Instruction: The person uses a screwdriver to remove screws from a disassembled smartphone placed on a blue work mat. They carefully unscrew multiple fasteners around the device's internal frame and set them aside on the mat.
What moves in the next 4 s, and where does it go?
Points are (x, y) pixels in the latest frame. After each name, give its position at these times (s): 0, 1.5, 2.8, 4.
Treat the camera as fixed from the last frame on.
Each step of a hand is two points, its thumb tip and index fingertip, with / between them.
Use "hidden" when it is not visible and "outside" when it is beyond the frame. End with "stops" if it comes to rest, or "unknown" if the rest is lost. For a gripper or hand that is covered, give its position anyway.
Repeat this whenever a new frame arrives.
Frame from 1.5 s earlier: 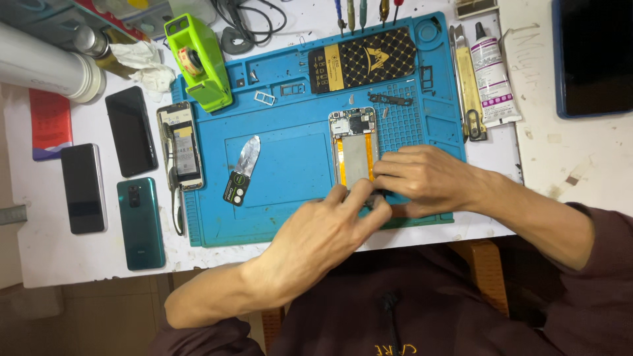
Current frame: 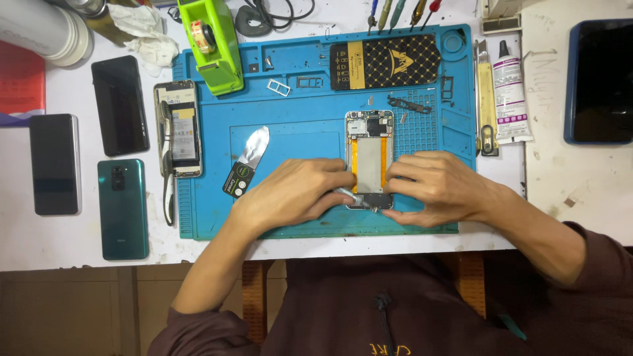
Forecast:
small silver screwdriver: (352, 197) (351, 196) (365, 202) (366, 197)
left hand: (352, 199)/(348, 193) (347, 196)/(340, 196) (363, 205)/(354, 210) (361, 199)/(351, 193)

